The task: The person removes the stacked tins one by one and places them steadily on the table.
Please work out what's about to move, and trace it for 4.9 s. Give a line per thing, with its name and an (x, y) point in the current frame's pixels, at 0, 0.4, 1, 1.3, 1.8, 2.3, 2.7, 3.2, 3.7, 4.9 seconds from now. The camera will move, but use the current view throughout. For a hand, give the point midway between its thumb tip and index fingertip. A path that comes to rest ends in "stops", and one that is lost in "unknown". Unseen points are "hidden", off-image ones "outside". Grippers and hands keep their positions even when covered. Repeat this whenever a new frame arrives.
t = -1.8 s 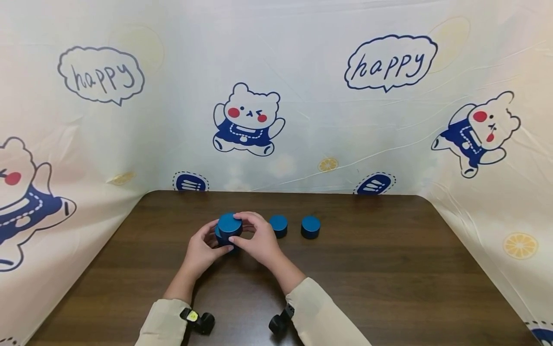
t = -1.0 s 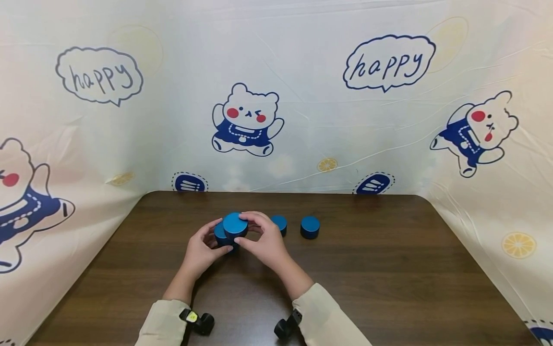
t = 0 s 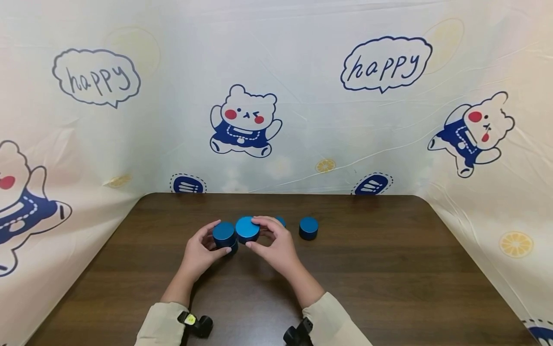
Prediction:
round blue tin: (247, 230) (254, 229) (260, 229) (264, 229) (274, 230) (285, 226) (291, 225) (301, 223) (314, 219) (331, 217)
right hand: (241, 232) (247, 231) (254, 232) (258, 231) (267, 232) (279, 228) (285, 227) (294, 225) (308, 219) (326, 220)

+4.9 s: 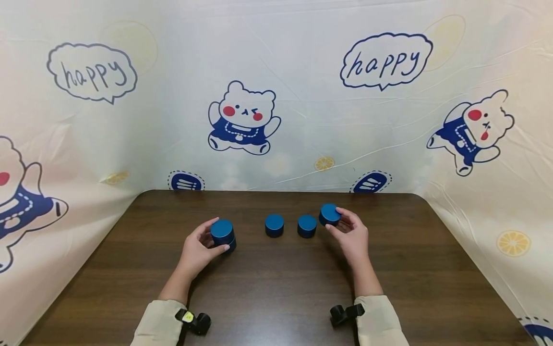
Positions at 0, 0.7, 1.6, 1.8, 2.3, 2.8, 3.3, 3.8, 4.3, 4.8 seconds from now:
round blue tin: (329, 215) (335, 218) (337, 226) stops
right hand: (324, 218) (330, 220) (331, 227) (331, 228) (333, 229) (333, 224) (333, 222) (331, 219) (325, 219) (317, 219)

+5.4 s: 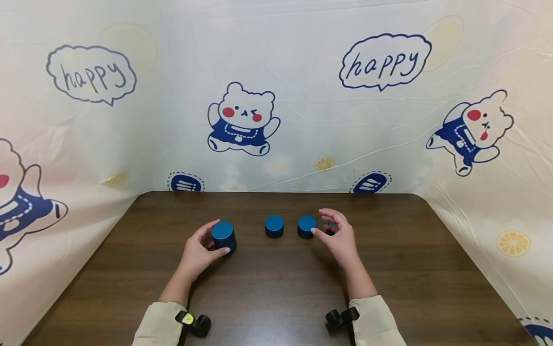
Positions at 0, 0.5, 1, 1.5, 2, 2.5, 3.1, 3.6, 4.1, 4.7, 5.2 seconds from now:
round blue tin: (223, 234) (223, 234) (223, 234) (223, 234) (223, 234) (223, 234) (223, 234) (225, 235) (225, 235) (234, 235) (239, 235)
right hand: (308, 221) (302, 223) (286, 229) (269, 228) (254, 231) (238, 234) (222, 235) (217, 234) (217, 236) (224, 235) (230, 236)

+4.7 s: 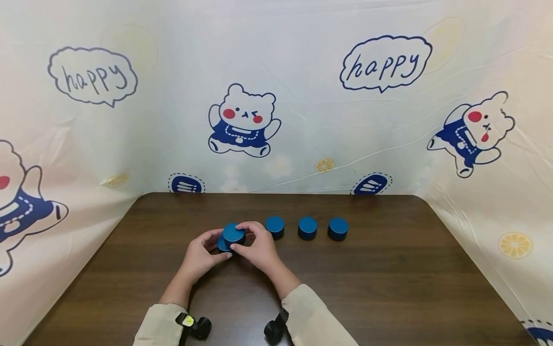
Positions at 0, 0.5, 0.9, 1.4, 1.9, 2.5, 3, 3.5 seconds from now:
round blue tin: (234, 236) (240, 236) (243, 235) (254, 233) (262, 233) (270, 232) (281, 231) (290, 231)
right hand: (225, 236) (231, 237) (234, 237) (245, 234) (254, 235) (263, 235) (273, 234) (282, 232)

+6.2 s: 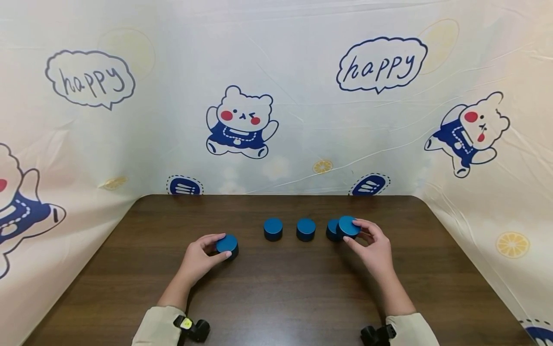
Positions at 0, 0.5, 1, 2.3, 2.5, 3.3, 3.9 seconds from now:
round blue tin: (348, 229) (356, 228) (362, 227) (365, 232) stops
right hand: (342, 230) (349, 229) (356, 228) (360, 231) (359, 226) stops

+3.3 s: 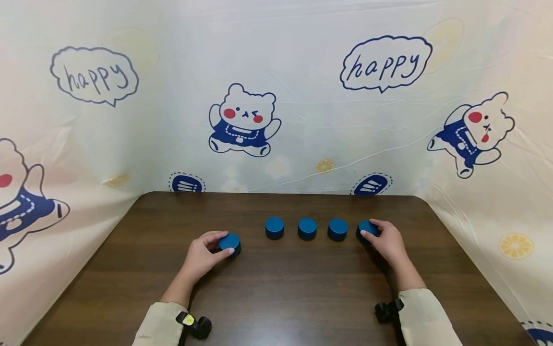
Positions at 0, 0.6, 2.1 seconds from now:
round blue tin: (230, 244) (233, 241) (240, 228)
left hand: (222, 241) (226, 239) (234, 225)

